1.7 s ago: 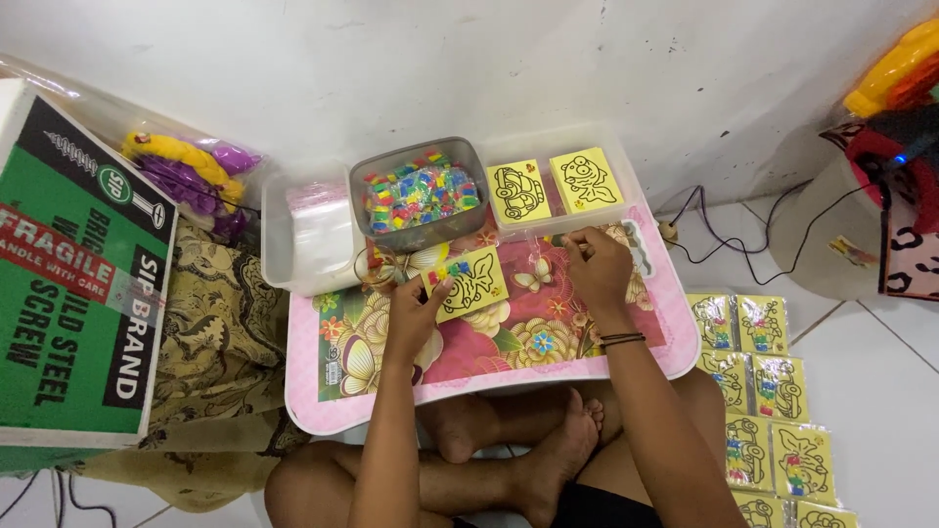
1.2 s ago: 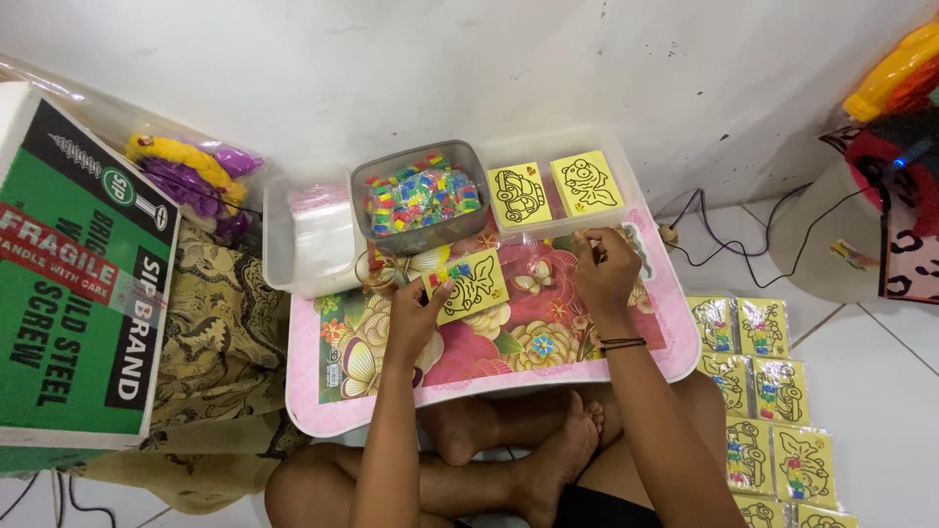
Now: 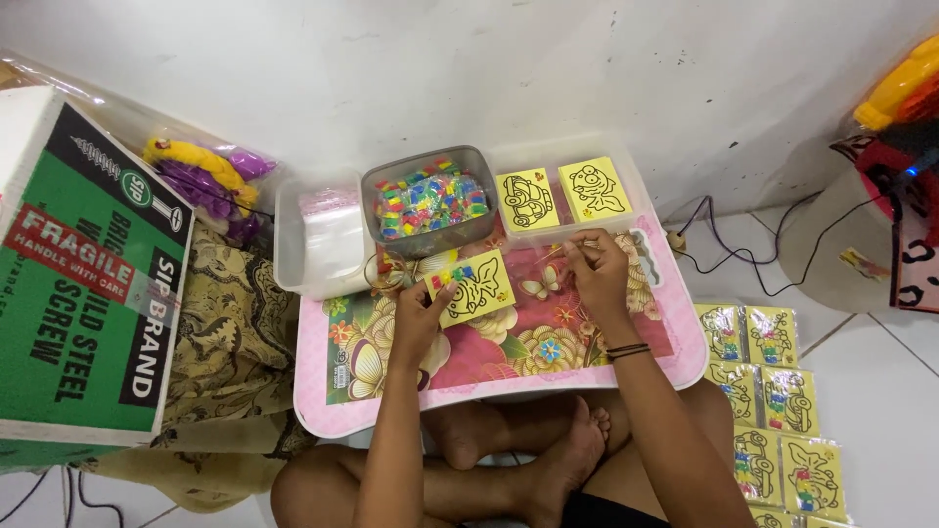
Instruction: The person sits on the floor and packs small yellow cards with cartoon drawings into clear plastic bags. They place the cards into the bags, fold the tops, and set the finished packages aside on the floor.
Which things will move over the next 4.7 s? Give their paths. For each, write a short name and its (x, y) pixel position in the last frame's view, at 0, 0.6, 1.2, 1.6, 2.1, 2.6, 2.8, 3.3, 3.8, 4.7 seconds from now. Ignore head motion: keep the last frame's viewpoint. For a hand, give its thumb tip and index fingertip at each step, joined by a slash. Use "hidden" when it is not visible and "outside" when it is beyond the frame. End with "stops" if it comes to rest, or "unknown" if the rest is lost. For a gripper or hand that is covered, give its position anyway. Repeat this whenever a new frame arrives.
yellow fish card with colorful packet: (472, 287) (472, 291) (480, 296) (487, 299) (487, 298) (486, 298) (486, 298) (484, 295) (484, 295) (475, 292)
clear plastic bag: (543, 263) (529, 265) (534, 277) (540, 288) (539, 289) (538, 289) (537, 288) (533, 288) (532, 290) (519, 279)
left hand: (452, 287)/(456, 291) (454, 284)/(455, 297) (465, 291)/(464, 303) (473, 296)/(470, 305) (480, 314)/(474, 301) (477, 312)/(472, 296) (477, 311)/(472, 296) (478, 309)/(471, 294) (477, 308)/(470, 293) (469, 306)/(463, 290)
right hand: (568, 246)/(570, 240) (552, 256)/(554, 252) (518, 295)/(522, 280) (516, 295)/(520, 286) (513, 299)/(522, 292) (512, 300)/(518, 293) (512, 304)/(519, 298) (513, 303)/(514, 292) (512, 308)/(513, 301) (554, 249)/(548, 268)

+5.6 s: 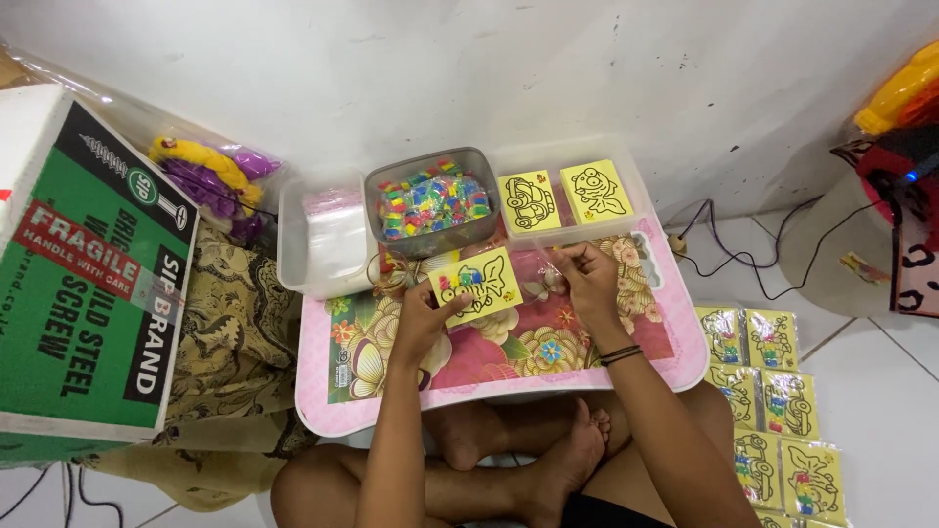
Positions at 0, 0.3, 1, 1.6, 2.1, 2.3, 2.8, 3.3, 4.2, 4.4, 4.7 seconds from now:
yellow fish card with colorful packet: (477, 286) (475, 285) (477, 282) (496, 292) (500, 297) (499, 294) (499, 297) (500, 304) stops
clear plastic bag: (516, 273) (510, 272) (496, 274) (498, 284) (497, 285) (497, 284) (497, 287) (498, 292) stops
left hand: (473, 300)/(466, 286) (472, 296)/(464, 287) (474, 294)/(465, 287) (465, 292)/(472, 306) (479, 305)/(479, 310) (476, 299)/(479, 303) (475, 301)/(477, 304) (470, 291)/(474, 294) (475, 292)/(477, 295) (470, 290)/(471, 284) (471, 292)/(470, 283)
right hand: (553, 251)/(557, 260) (587, 240)/(564, 264) (534, 337)/(496, 304) (531, 291)/(520, 288) (523, 299)/(521, 294) (521, 296)/(530, 276) (521, 293)/(533, 248) (522, 293)/(531, 243) (527, 284)/(530, 235) stops

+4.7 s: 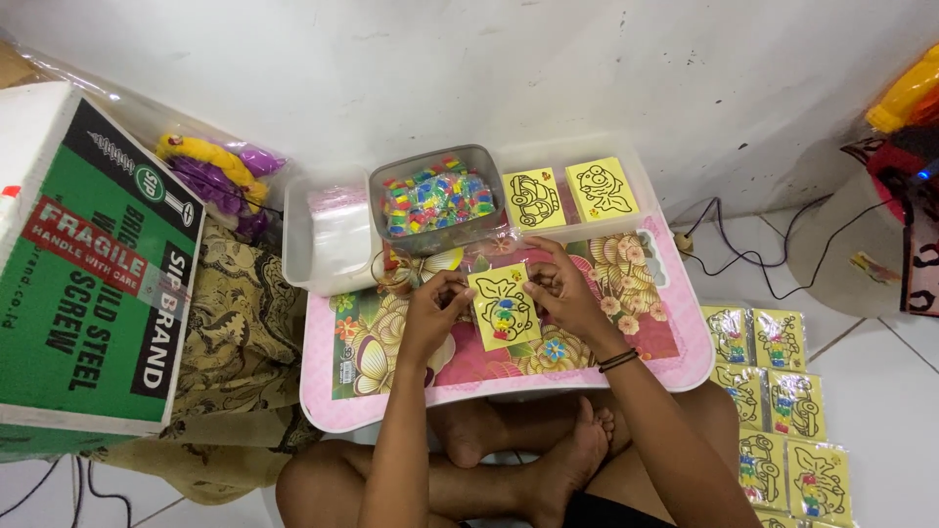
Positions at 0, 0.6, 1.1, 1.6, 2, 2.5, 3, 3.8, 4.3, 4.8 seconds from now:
clear plastic bag: (502, 296) (503, 299) (502, 302) (504, 308) (504, 309) (502, 312) stops
left hand: (472, 292)/(471, 282) (468, 289)/(461, 276) (471, 292)/(469, 274) (467, 286)/(467, 277) (465, 282)/(471, 282) (463, 283)/(470, 290) (468, 289)/(473, 294) stops
right hand: (526, 284)/(528, 238) (527, 284)/(521, 248) (524, 287)/(519, 261) (525, 291)/(524, 268) (523, 293)/(523, 271) (519, 293)/(522, 279) (524, 291)/(525, 271) (532, 284)/(526, 275) stops

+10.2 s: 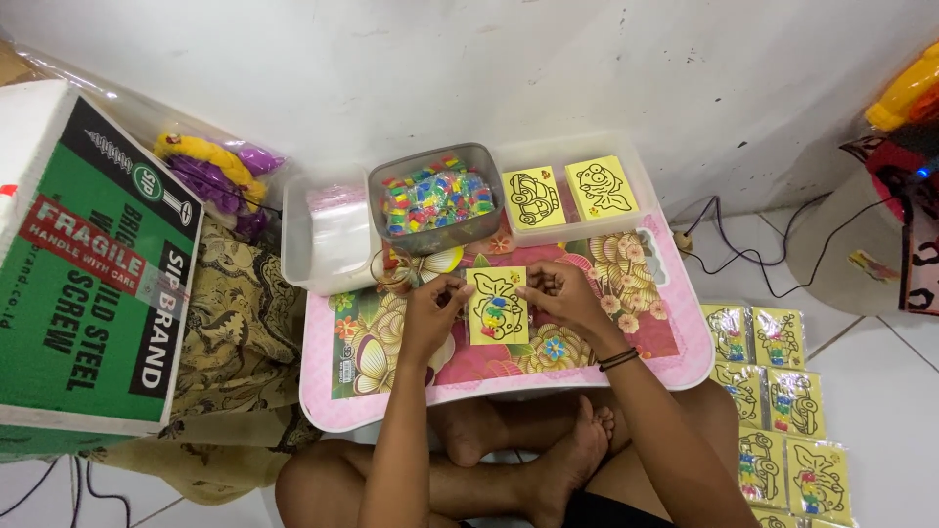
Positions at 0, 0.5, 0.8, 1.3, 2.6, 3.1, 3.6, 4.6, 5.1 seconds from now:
left hand: (472, 285)/(471, 296) (473, 284)/(472, 291) (477, 292)/(473, 292) (475, 291)/(470, 305) (485, 298)/(475, 303) (483, 300)/(470, 291) (483, 301)/(470, 299) (485, 301)/(467, 295) (466, 280)/(470, 290)

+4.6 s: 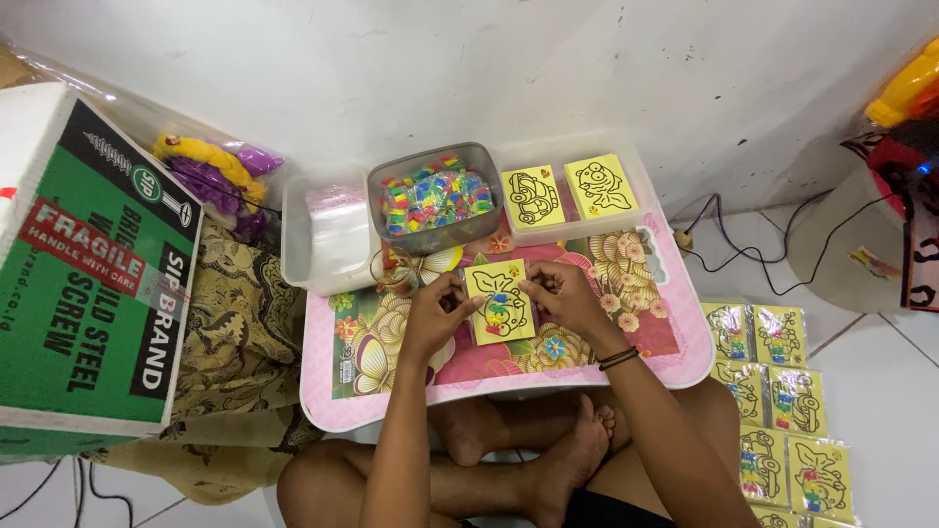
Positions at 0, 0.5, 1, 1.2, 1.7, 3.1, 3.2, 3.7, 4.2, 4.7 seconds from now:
yellow fish card with colorful packet: (499, 302) (503, 308) (502, 307) (502, 306) (500, 303) (498, 299) (500, 298) (540, 271) (812, 315) (854, 443)
clear plastic bag: (499, 299) (503, 305) (502, 304) (502, 303) (500, 300) (498, 296) (500, 295) (541, 270) (813, 313) (855, 442)
left hand: (484, 301)/(467, 295) (465, 280)/(469, 290) (456, 278)/(469, 290) (450, 275)/(468, 286) (473, 291)/(470, 304) (469, 287)/(472, 302) (467, 286)/(472, 302) (470, 284)/(475, 301) (473, 288)/(474, 298) (464, 289)/(462, 300)
right hand: (524, 285)/(525, 287) (523, 288)/(523, 292) (522, 287)/(526, 291) (523, 286)/(526, 289) (523, 284)/(528, 289) (524, 283)/(528, 289) (523, 281)/(528, 289) (565, 253)/(565, 261) (870, 307)/(860, 311) (908, 455)/(888, 451)

